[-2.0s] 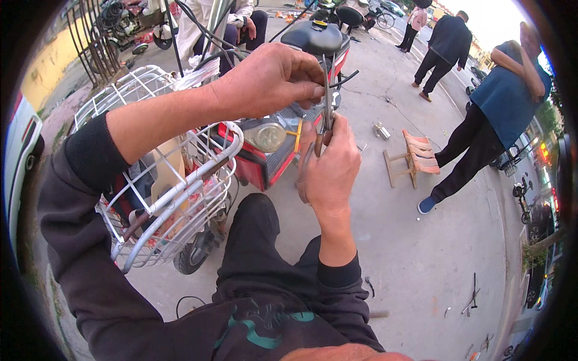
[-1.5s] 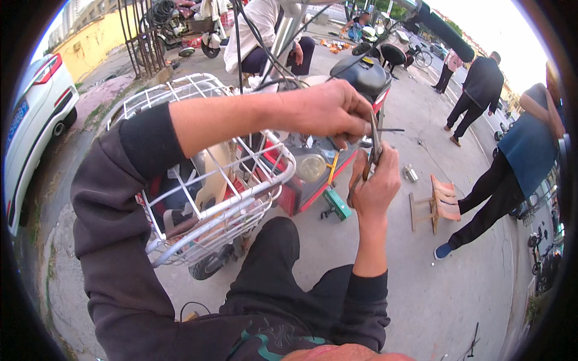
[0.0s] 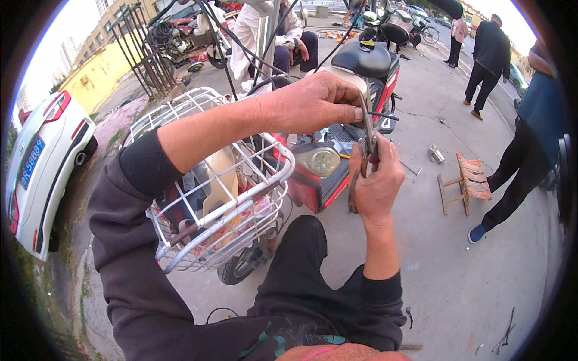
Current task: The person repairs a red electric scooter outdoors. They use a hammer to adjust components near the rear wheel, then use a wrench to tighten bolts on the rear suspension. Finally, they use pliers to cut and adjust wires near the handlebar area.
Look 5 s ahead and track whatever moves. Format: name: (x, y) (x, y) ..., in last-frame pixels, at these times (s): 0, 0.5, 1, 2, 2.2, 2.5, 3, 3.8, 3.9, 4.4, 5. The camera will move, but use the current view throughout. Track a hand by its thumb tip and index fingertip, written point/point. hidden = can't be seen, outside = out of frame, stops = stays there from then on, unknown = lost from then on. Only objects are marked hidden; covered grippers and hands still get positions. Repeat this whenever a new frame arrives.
large metal scissors: (368, 144) (356, 148) (365, 153) (427, 142) (420, 140) (417, 143) (400, 147) (374, 162) stops
black cable with red and blue wires: (368, 113) (365, 104) (370, 108) (374, 126) (368, 124) (368, 128) (373, 120) (372, 123) (370, 125) (370, 128) (369, 130)
left hand: (358, 118)/(362, 116) (362, 103)/(360, 112) (367, 110)/(367, 115) (364, 131)/(366, 133) (363, 130)/(365, 133) (364, 129)/(366, 136) (372, 122)/(375, 122) (371, 126)/(373, 128) (368, 128)/(371, 130) (367, 131)/(369, 131) (366, 134)/(369, 134)
right hand: (355, 147)/(370, 133) (332, 149)/(338, 131) (342, 156)/(349, 136) (401, 130)/(414, 119) (394, 124)/(409, 117) (392, 130)/(409, 117) (377, 138)/(389, 125) (357, 172)/(383, 151) (356, 168)/(383, 146) (356, 168)/(382, 148) (357, 168)/(379, 152)

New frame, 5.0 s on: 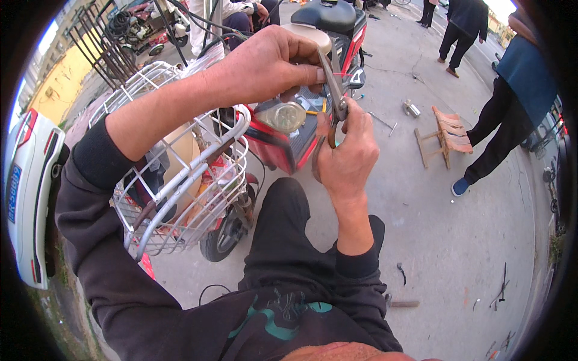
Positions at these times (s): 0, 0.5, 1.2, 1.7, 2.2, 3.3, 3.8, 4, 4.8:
large metal scissors: (339, 110) (339, 114) (332, 123) (351, 130) (327, 118) (327, 100) (329, 98) (329, 97) (329, 106)
black cable with red and blue wires: (328, 74) (328, 80) (330, 76) (329, 51) (314, 50) (321, 54) (320, 56) (321, 56) (330, 47)
left hand: (324, 78)/(328, 79) (322, 83)/(325, 85) (328, 75)/(321, 85) (330, 54)/(328, 62) (320, 51)/(314, 51) (324, 57)/(333, 54) (325, 60)/(338, 51) (325, 60)/(335, 54) (330, 54)/(326, 63)
right hand: (322, 118)/(344, 99) (322, 120)/(342, 99) (309, 128)/(309, 110) (326, 132)/(331, 116) (306, 126)/(315, 109) (308, 107)/(331, 88) (311, 104)/(334, 85) (312, 104)/(335, 85) (304, 105)/(317, 91)

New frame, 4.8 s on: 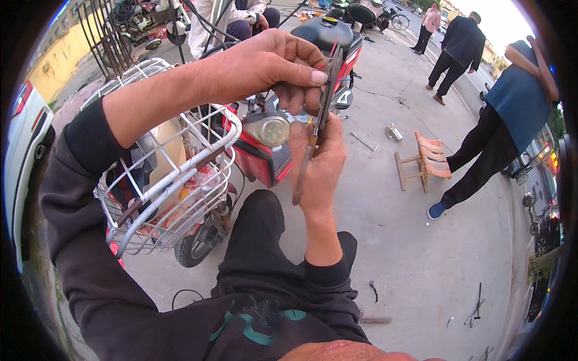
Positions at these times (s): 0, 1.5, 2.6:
black cable with red and blue wires: (327, 70) hidden (277, 125)
left hand: (326, 78)/(321, 85) (261, 154)/(282, 126) (257, 175)/(254, 163)
right hand: (294, 123)/(307, 110) (328, 283)/(333, 287) (268, 147)/(279, 144)

